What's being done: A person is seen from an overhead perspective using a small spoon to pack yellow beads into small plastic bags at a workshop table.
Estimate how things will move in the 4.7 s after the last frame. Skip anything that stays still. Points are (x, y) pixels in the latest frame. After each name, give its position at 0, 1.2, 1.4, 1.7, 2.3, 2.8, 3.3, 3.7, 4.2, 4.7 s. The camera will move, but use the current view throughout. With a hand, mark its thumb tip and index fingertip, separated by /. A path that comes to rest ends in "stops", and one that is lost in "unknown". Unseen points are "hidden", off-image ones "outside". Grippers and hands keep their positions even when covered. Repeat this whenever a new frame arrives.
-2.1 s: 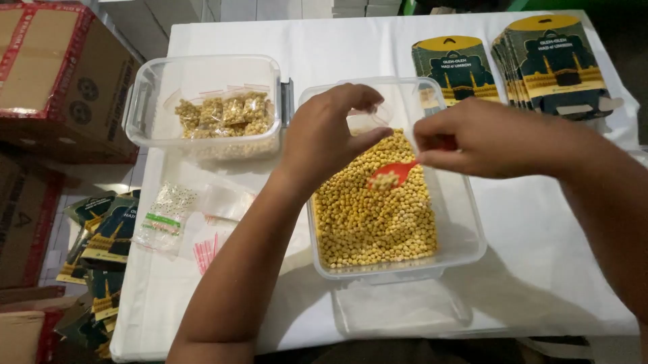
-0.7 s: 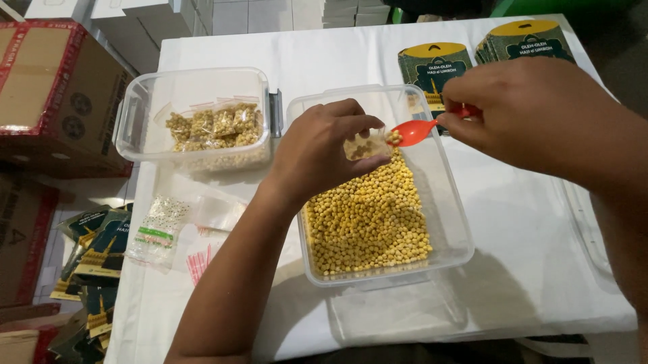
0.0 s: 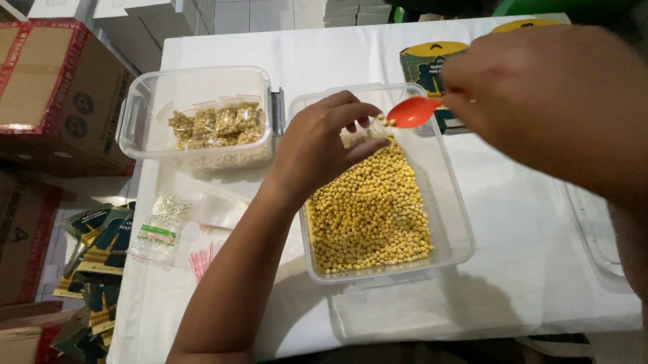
small red plastic spoon: (428, 106) (415, 153) (438, 114) (427, 109) (412, 116) (374, 186) (373, 194) (435, 130) (425, 111) (436, 101)
small clear zip bag: (364, 134) (357, 122) (365, 130) (367, 131) (365, 137) (351, 108) (346, 115) (353, 125) (364, 131) (364, 123)
left hand: (387, 146)/(378, 117) (379, 132)/(370, 106) (387, 144)/(376, 114) (389, 148)/(379, 114) (392, 146)/(379, 116) (370, 110)/(358, 90) (374, 125)/(368, 95) (376, 131)/(370, 106) (390, 148)/(380, 115) (380, 135)/(371, 109)
right hand: (453, 92)/(484, 105) (436, 143)/(434, 147) (466, 106)/(466, 98) (451, 100)/(466, 98) (436, 108)/(463, 110) (397, 183)/(385, 177) (387, 182)/(391, 194) (464, 125)/(465, 122) (456, 101)/(463, 101) (464, 92)/(473, 90)

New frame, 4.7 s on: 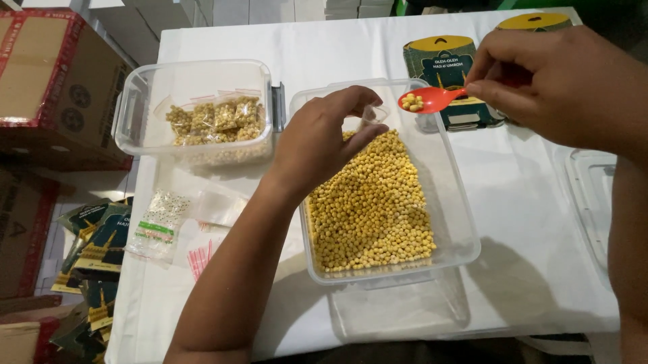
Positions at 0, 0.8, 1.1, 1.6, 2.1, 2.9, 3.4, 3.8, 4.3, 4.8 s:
small red plastic spoon: (446, 97) (424, 106) (424, 129) (366, 220) (385, 192) (439, 99) (404, 167) (371, 203) stops
small clear zip bag: (369, 119) (367, 129) (365, 110) (358, 105) (352, 106) (372, 123) (368, 112) (364, 118) (376, 118) (378, 128)
left hand: (385, 131)/(376, 105) (391, 141)/(382, 104) (383, 120)/(371, 91) (369, 101)/(365, 83) (378, 110)/(371, 89) (395, 138)/(383, 111) (386, 119)/(368, 101) (395, 136)/(358, 104) (369, 98)/(363, 101) (379, 110)/(365, 112)
right hand: (474, 87)/(482, 86) (455, 101)/(470, 112) (466, 126)/(459, 131) (395, 214)/(387, 214) (405, 181)/(408, 191) (470, 85)/(479, 86) (417, 153)/(426, 170) (385, 115)/(382, 115) (394, 96)/(394, 102) (385, 108)/(384, 110)

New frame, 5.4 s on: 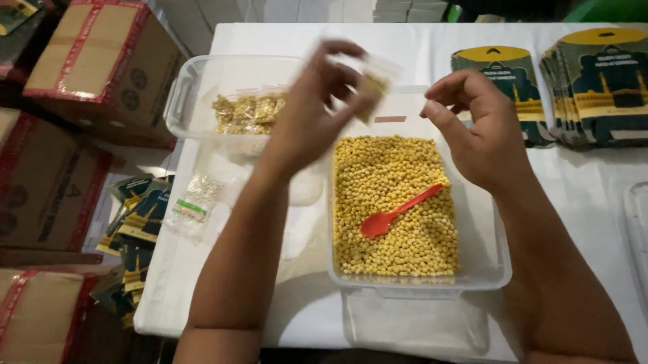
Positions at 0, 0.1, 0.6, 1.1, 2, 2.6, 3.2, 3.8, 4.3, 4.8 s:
small clear zip bag: (373, 89) (311, 59) hidden hidden hidden hidden hidden hidden hidden hidden
small clear zip bag: hidden hidden hidden hidden hidden (400, 137) (407, 130) (416, 125) (418, 130) (429, 133)
left hand: (377, 93)/(363, 63) (314, 56)/(291, 26) (287, 103)/(286, 124) (248, 197)/(259, 193) (238, 203)/(239, 207) (408, 130)/(419, 48) (410, 141)/(423, 71) (420, 119)/(423, 123) (417, 135)/(402, 135) (424, 143)/(443, 98)
right hand: (431, 103)/(432, 97) (425, 107)/(427, 100) (412, 122)/(412, 120) (404, 126)/(409, 126) (400, 132)/(406, 128) (406, 156)/(410, 156) (423, 134)/(421, 135) (419, 128)/(427, 129) (427, 128)/(438, 135) (424, 120)/(432, 128)

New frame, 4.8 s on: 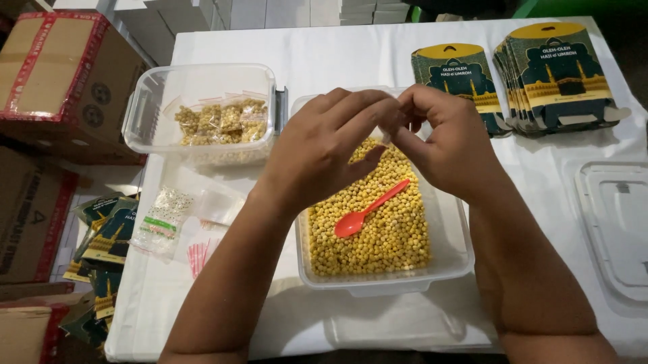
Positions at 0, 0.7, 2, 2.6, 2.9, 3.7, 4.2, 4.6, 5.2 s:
small red plastic spoon: (368, 211) (368, 211) (351, 216) (438, 139) (447, 123) (414, 134) (365, 214) (369, 213) (447, 114)
small clear zip bag: (387, 133) (382, 137) (361, 116) (362, 135) (366, 139) (362, 150) (360, 99) (361, 101) (373, 134)
left hand: (385, 143)/(395, 98) (391, 144)/(385, 123) (378, 131)/(356, 101) (384, 151)/(373, 118) (390, 159)/(376, 122) (392, 164)/(383, 130) (366, 109)/(360, 87) (368, 114)/(358, 85) (392, 149)/(379, 120)
right hand: (381, 121)/(390, 128) (387, 133)/(398, 137) (359, 211)/(373, 215) (461, 137)/(471, 136) (473, 118)/(484, 113) (463, 141)/(459, 140) (397, 211)/(363, 201) (378, 206)/(391, 213) (471, 109)/(478, 103)

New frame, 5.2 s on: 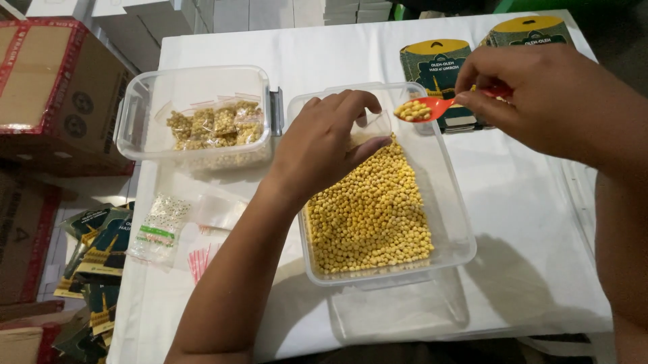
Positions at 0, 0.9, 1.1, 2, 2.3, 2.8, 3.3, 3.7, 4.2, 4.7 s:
small red plastic spoon: (440, 105) (433, 108) (434, 102) (385, 190) (429, 138) (429, 106) (410, 113) (413, 109) (397, 112) (421, 131)
small clear zip bag: (371, 128) (370, 135) (369, 133) (357, 102) (367, 123) (373, 129) (362, 136) (363, 135) (357, 132) (351, 101)
left hand: (390, 142)/(375, 114) (393, 145)/(378, 118) (390, 143)/(377, 116) (365, 109)/(358, 92) (383, 132)/(369, 105) (393, 143)/(375, 112) (387, 147)/(376, 111) (386, 144)/(380, 114) (387, 141)/(377, 108) (368, 117)/(364, 83)
right hand: (464, 99)/(470, 93) (456, 99)/(476, 104) (471, 91)/(488, 104) (399, 178)/(400, 187) (449, 131)/(452, 130) (455, 97)/(471, 102) (434, 102)/(456, 113) (450, 98)/(468, 116) (460, 113)/(454, 122) (440, 117)/(456, 140)

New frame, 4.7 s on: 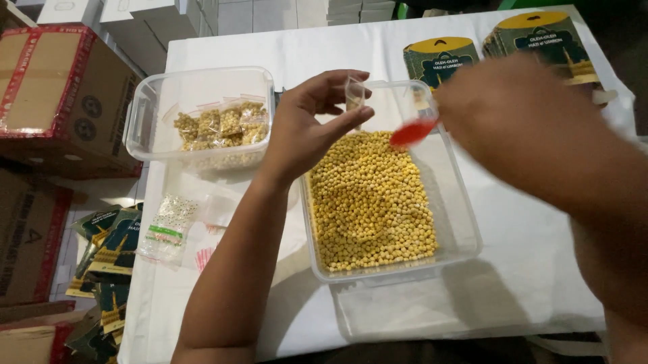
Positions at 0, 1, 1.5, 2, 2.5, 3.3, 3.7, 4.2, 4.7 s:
small red plastic spoon: (424, 127) (425, 152) (428, 104) (450, 89) (384, 234) (433, 142) (436, 110) (433, 108) (429, 110)
small clear zip bag: (354, 99) (360, 119) (367, 129) (374, 119) (364, 108) (362, 125) (365, 131) stops
left hand: (371, 114)/(367, 81) (379, 124)/(376, 103) (386, 136)/(381, 113) (384, 130)/(376, 106) (374, 120)/(374, 92) (383, 132)/(381, 109) (384, 140)/(383, 113) (385, 136)/(381, 117) (390, 141)/(383, 119)
right hand: (443, 113)/(460, 136) (449, 143)/(444, 145) (455, 86)/(471, 92) (479, 71)/(509, 101) (391, 225)/(398, 226) (452, 136)/(457, 133) (457, 103)/(464, 100) (455, 98)/(464, 98) (445, 103)/(462, 103)

